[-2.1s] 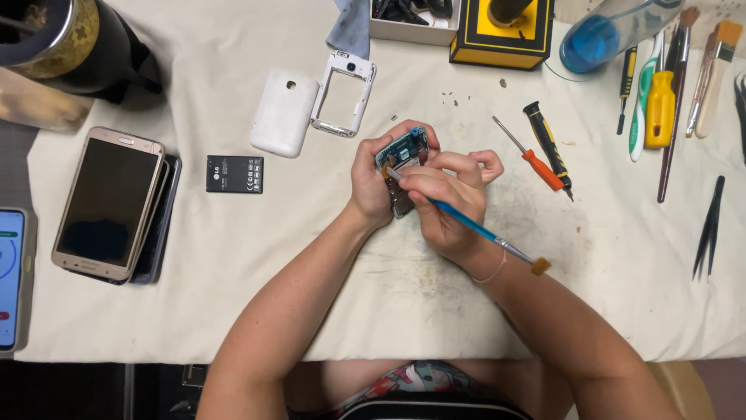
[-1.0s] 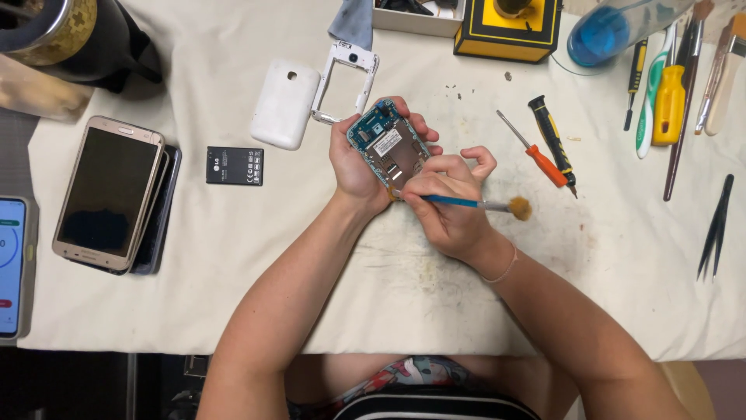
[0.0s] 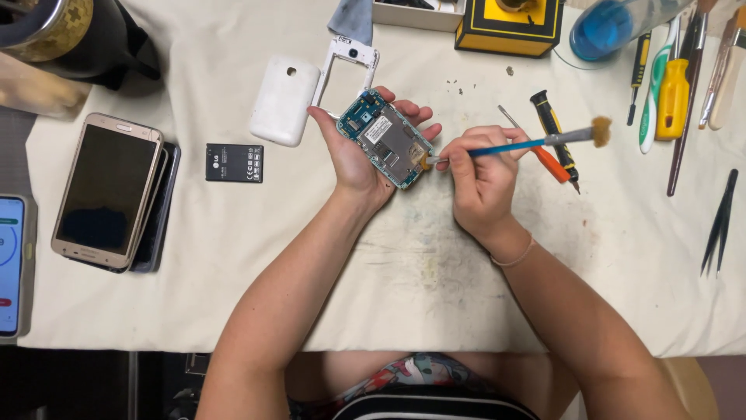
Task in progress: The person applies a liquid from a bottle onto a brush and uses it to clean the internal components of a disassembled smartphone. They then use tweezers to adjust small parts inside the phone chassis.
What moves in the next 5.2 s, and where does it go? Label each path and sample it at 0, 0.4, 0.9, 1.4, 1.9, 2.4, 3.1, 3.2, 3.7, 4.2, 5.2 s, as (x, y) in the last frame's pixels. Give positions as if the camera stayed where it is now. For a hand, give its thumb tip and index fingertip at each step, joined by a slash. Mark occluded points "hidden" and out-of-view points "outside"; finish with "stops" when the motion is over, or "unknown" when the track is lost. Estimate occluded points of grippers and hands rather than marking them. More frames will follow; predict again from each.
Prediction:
opened phone chassis with teal circuit board: (387, 139) (382, 140) (388, 139) (407, 139) (410, 163) (459, 205) (426, 219) stops
blue double-ended brush: (513, 146) (505, 182) (412, 210) (409, 213) (507, 168) (529, 109) (537, 119) (536, 118) (519, 139) (509, 169) (475, 198)
white plastic phone midframe: (346, 79) (346, 79) (346, 79) (346, 79) (346, 79) (346, 79) (346, 79) (348, 75) (353, 79) (394, 88) (386, 138)
left hand: (313, 108)/(389, 96) (298, 112)/(376, 90) (302, 114)/(377, 92) (309, 113)/(380, 95) (341, 95)/(415, 100) (459, 139)/(450, 135) (375, 103)/(353, 78) (365, 103)/(343, 83) (363, 103)/(350, 102) (372, 115)/(354, 57) (352, 117)/(376, 93)
right hand: (451, 143)/(441, 159) (456, 149)/(445, 141) (389, 192)/(408, 207) (393, 187)/(401, 203) (488, 134)/(507, 163) (513, 78)/(530, 91) (514, 74)/(530, 101) (512, 76)/(530, 100) (511, 103)/(511, 70) (491, 132)/(474, 86) (429, 163)/(424, 146)

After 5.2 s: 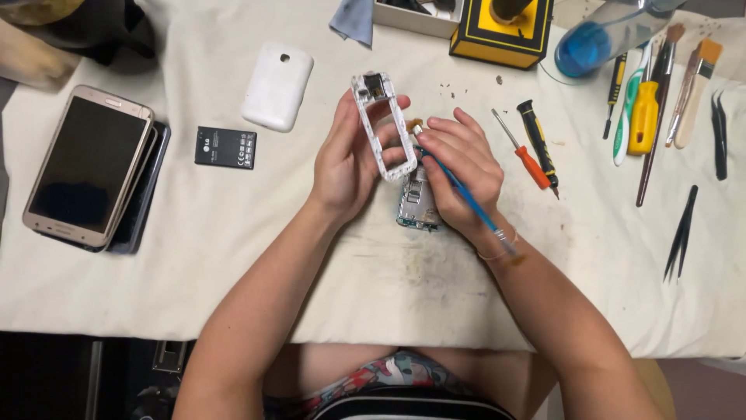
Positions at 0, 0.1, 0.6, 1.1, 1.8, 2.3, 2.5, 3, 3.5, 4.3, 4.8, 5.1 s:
blue double-ended brush: (464, 191) (469, 191) (479, 197) (472, 183) (470, 190) (474, 186) (468, 201) (469, 207) (467, 198) (467, 197) (447, 206) (473, 187)
white plastic phone midframe: (384, 125) (362, 123) (363, 135) (375, 150) (389, 156) (385, 148) (383, 148) (374, 137) (355, 137) (351, 141) stops
left hand: (350, 106)/(374, 85) (340, 110)/(378, 70) (309, 88)/(395, 90) (361, 93)/(403, 138) (383, 105)/(411, 149) (364, 98)/(406, 131) (356, 98)/(402, 128) (320, 101)/(391, 110) (288, 109)/(360, 97) (294, 125)/(371, 113) (288, 124)/(356, 106) (287, 125)/(358, 110)
right hand: (422, 155)/(419, 138) (427, 153)/(418, 144) (436, 166)/(434, 164) (424, 155)/(421, 146) (416, 168)/(411, 170) (421, 168)/(414, 168) (417, 173)/(410, 177) (421, 175)/(413, 179) (417, 170)/(420, 168) (412, 178)/(418, 179) (391, 196)/(397, 197) (415, 172)/(419, 178)

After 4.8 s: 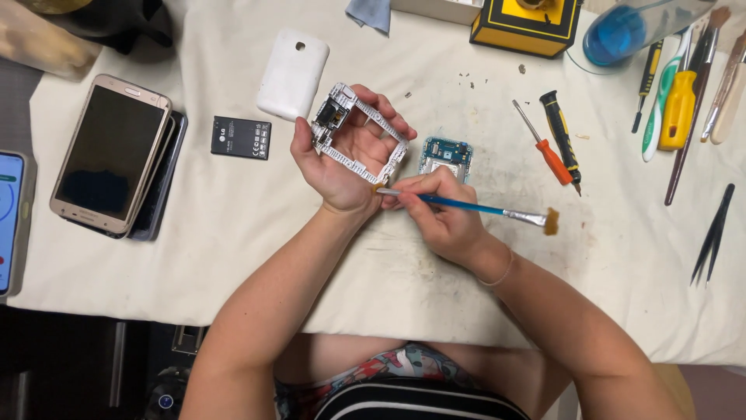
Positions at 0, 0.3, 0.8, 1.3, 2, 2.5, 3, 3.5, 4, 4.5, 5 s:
blue double-ended brush: (462, 204) (488, 185) (466, 203) (487, 191) (461, 221) (459, 217) (462, 222) (468, 219) (475, 208) (474, 208) (479, 205)
white plastic phone midframe: (360, 135) (359, 137) (361, 139) (370, 146) (354, 138) (371, 134) (406, 149) (413, 155) (420, 169) stops
left hand: (301, 120)/(369, 102) (300, 121)/(371, 106) (293, 124)/(371, 104) (303, 127)/(379, 107) (285, 119)/(361, 97) (307, 98)/(388, 97) (369, 98)/(439, 131) (383, 102)/(451, 135) (406, 117)/(460, 126) stops
right hand: (404, 192)/(410, 194) (429, 168)/(433, 175) (402, 191)/(409, 198) (417, 171)/(429, 179) (398, 188)/(412, 199) (408, 191)/(417, 188) (410, 194)/(409, 197) (421, 185)/(416, 188) (431, 169)/(424, 172) (431, 168)/(425, 169) (438, 166)/(432, 167)

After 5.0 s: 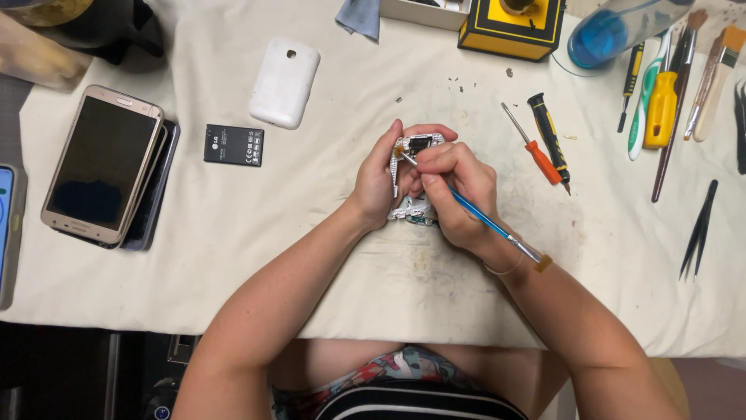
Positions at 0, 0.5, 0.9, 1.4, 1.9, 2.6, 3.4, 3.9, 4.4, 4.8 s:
blue double-ended brush: (470, 207) (465, 207) (465, 206) (464, 203) (491, 193) (480, 200) (470, 210) (471, 206) (487, 174) (504, 175)
left hand: (399, 124)/(448, 129) (399, 126)/(448, 129) (398, 126)/(443, 124) (389, 126)/(436, 127) (389, 129)/(440, 126) (389, 127)/(438, 123) (385, 128)/(435, 125) (382, 128)/(432, 125) (379, 119)/(436, 124) (382, 113)/(436, 130)
right hand: (428, 170)/(423, 171) (427, 165)/(420, 166) (426, 160)/(419, 162) (420, 165)/(416, 166) (444, 154)/(437, 152) (448, 149)/(445, 142) (443, 160)/(440, 158) (442, 158)/(438, 159) (461, 135)/(463, 129) (455, 147)/(443, 134)

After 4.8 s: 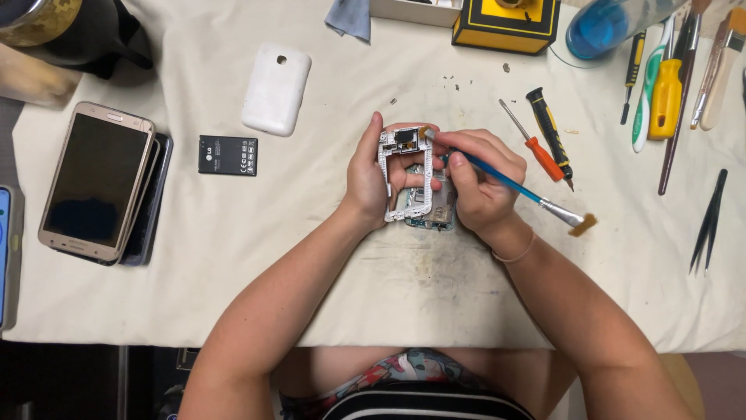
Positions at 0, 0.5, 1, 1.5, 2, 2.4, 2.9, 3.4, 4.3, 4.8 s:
blue double-ended brush: (504, 180) (509, 176) (616, 141) (668, 206) stops
white plastic phone midframe: (406, 174) (407, 173) (402, 169) (453, 243) (454, 234) (472, 216) (426, 171) stops
straight black tweezers: (709, 219) (709, 219) (709, 219) (715, 215) (727, 257) (594, 167) (520, 136) (487, 173) (454, 175) (456, 175)
left hand: (376, 115)/(434, 129) (389, 121)/(436, 130) (372, 112)/(434, 125) (525, 217)/(518, 206) (433, 174)/(446, 149) (466, 244)/(472, 187) (422, 195)/(435, 140) (420, 199)/(436, 143) stops
right hand: (452, 148)/(440, 135) (455, 144)/(437, 147) (570, 167)/(568, 192) (689, 232)/(697, 237) (668, 213)/(678, 214) (551, 162)/(593, 104) (519, 146)/(547, 88) (482, 169)/(469, 169) (477, 174)/(461, 171) (472, 171)/(456, 173)

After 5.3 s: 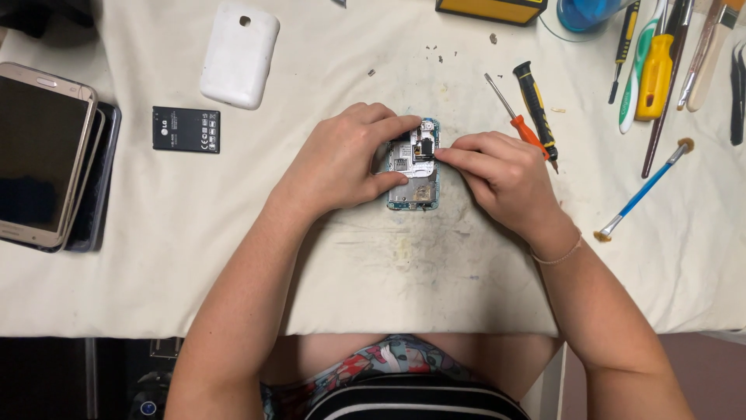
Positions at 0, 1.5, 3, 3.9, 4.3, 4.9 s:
straight black tweezers: (434, 156) (508, 154) (510, 169) (495, 166) stops
right hand: (456, 153)/(439, 155) (456, 156)/(443, 156) (466, 159)/(451, 137) (449, 167)/(454, 163) stops

